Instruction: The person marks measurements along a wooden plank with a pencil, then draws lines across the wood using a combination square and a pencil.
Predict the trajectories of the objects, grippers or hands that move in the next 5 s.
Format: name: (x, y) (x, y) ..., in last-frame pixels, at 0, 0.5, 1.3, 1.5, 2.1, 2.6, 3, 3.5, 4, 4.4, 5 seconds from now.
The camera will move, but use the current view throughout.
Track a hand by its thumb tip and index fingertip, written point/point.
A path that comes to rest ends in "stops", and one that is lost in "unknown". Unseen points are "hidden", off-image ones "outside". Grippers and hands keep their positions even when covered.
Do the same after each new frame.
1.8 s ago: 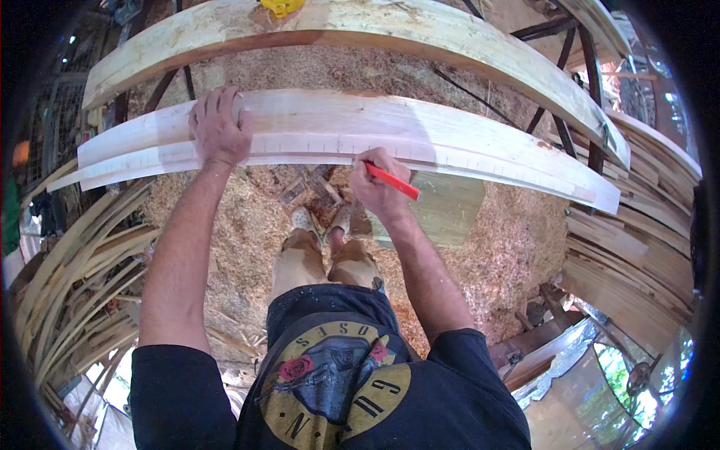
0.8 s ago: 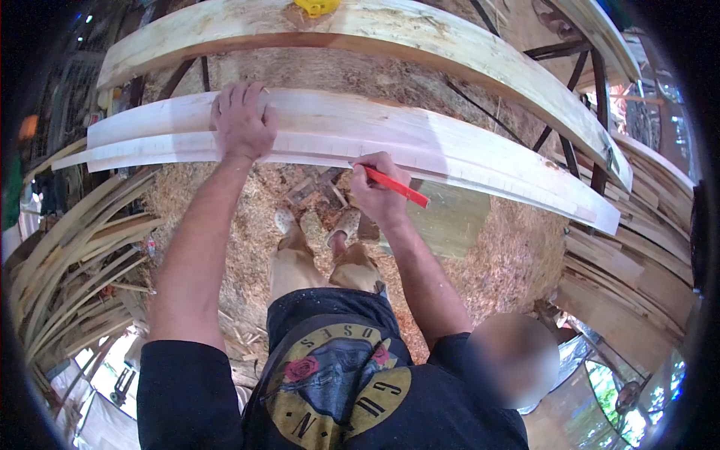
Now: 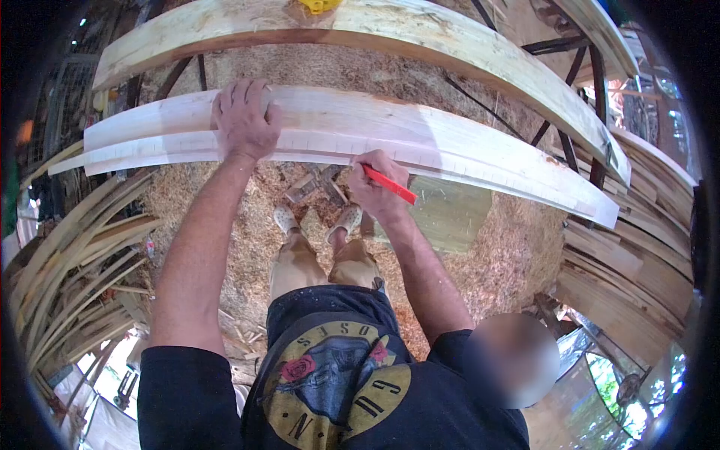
red carpenter pencil: (388, 183) (387, 182) (387, 182) (380, 181) (374, 179) (373, 178) (374, 176) (360, 173) (347, 174) stops
right hand: (359, 164)/(361, 163) (358, 165)/(361, 163) (350, 164)/(354, 162) (346, 161)/(350, 159) (342, 162)/(346, 160) (340, 162)/(345, 161) (342, 162)/(346, 161) (319, 158)/(324, 155) (313, 158)/(317, 155) stops

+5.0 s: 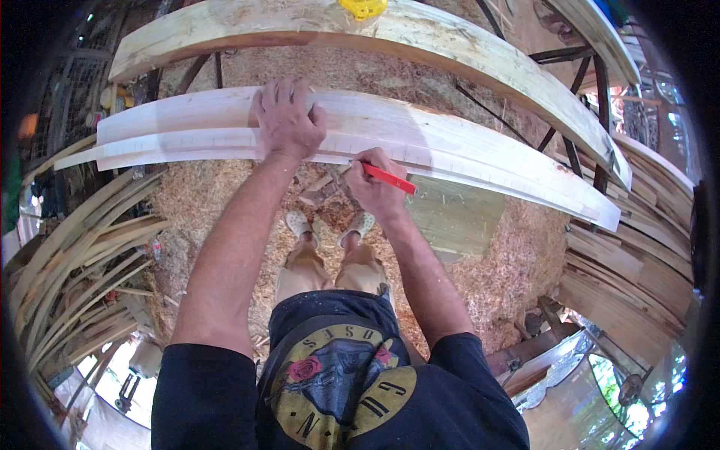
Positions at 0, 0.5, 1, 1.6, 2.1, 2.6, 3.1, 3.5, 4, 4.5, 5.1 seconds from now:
red carpenter pencil: (387, 177) (381, 175) (374, 174) (373, 173) (376, 169) (385, 124) (380, 120) (404, 120) (350, 181) (343, 176) (340, 176)
left hand: (316, 107)/(306, 84) (315, 107)/(304, 84) (316, 108)/(305, 86) (314, 108)/(306, 84) (313, 108)/(304, 84) (315, 107)/(305, 82) (206, 100)/(195, 79) (204, 102)/(199, 84) stops
right hand: (355, 162)/(360, 160) (345, 160)/(349, 158) (341, 159)/(345, 157) (341, 160)/(344, 159) (343, 159)/(345, 159) (376, 91)/(382, 83) (373, 95)/(380, 84) (387, 95)/(389, 89) (315, 161)/(316, 158) (311, 158)/(316, 151) (310, 159)/(314, 154)

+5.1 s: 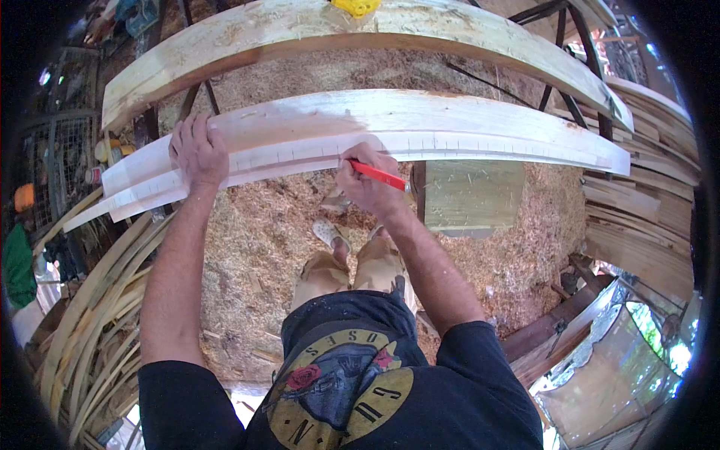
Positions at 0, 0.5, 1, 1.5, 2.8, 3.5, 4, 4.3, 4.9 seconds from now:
red carpenter pencil: (378, 174) (378, 173) (380, 176) (363, 176) (363, 172) (343, 171) (337, 176) stops
right hand: (344, 163)/(348, 158) (344, 162)/(347, 157) (339, 166)/(343, 161) (329, 164)/(334, 159) (327, 162)/(331, 158) (303, 167)/(305, 162) stops

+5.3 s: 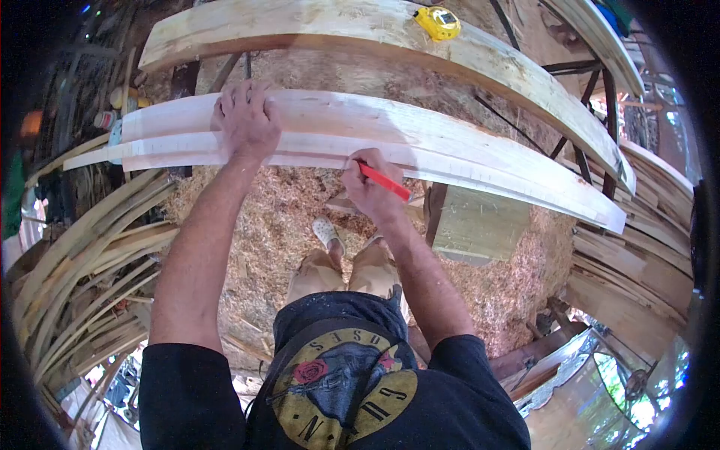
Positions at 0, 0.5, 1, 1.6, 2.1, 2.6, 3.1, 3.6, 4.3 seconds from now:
red carpenter pencil: (384, 181) (384, 178) (374, 182) (368, 181) (368, 179) (367, 179) (421, 146) (396, 131) (389, 129)
right hand: (351, 163)/(356, 160) (352, 164)/(355, 162) (337, 162)/(342, 158) (334, 161)/(340, 159) (335, 161)/(341, 159) (335, 160)/(339, 160) (391, 124)/(402, 106) (375, 110)/(388, 93) (363, 113)/(381, 89)

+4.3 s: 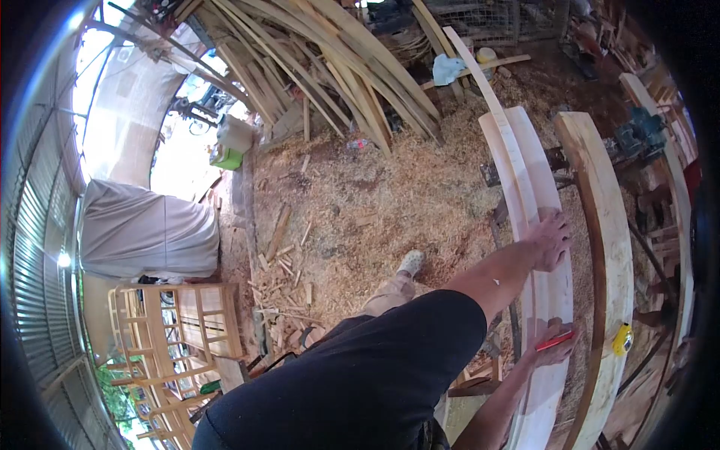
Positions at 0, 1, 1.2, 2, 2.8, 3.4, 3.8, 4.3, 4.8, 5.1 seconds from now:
red carpenter pencil: (555, 341) (555, 350) (549, 344) (554, 337) (553, 342) (555, 352) (548, 350) (554, 386) (523, 339) (524, 329)
left hand: (561, 256)/(564, 242) (553, 202)/(566, 191) (549, 201)/(556, 196) (552, 142)/(554, 140) (562, 220)/(561, 211) (561, 219)/(558, 213) (557, 228)/(559, 219) (559, 221)/(565, 216) stops
right hand: (562, 320)/(578, 325) (561, 332)/(574, 340) (559, 330)/(566, 338) (564, 325)/(580, 332) (563, 327)/(577, 335) (564, 334)/(575, 344) (572, 348)/(568, 341) (576, 367)/(581, 369) (529, 308)/(532, 309) (532, 300)/(537, 303)

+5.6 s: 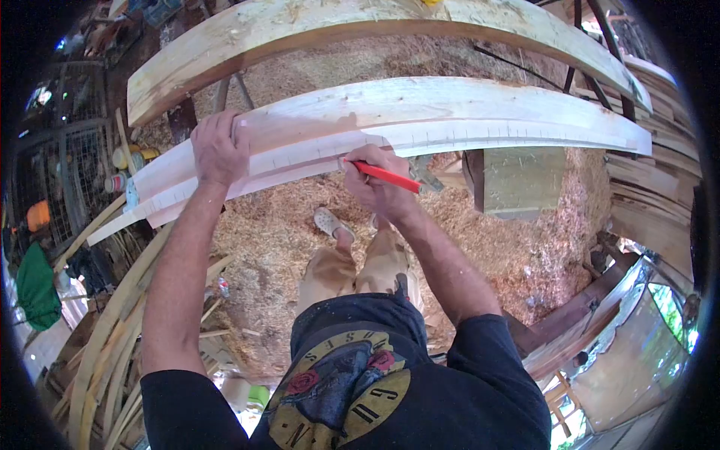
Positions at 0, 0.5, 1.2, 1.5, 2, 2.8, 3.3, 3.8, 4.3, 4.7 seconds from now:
red carpenter pencil: (387, 177) (385, 177) (386, 174) (386, 176) (373, 176) (371, 176) (371, 176) (369, 175) (339, 181) (333, 182)
right hand: (347, 165)/(353, 161) (346, 164)/(350, 160) (346, 163)/(350, 156) (342, 166)/(345, 161) (333, 164)/(334, 159) (330, 165)/(332, 160) (329, 165)/(333, 161) (320, 171)/(323, 164) (298, 171)/(299, 166) (296, 172)/(297, 170)

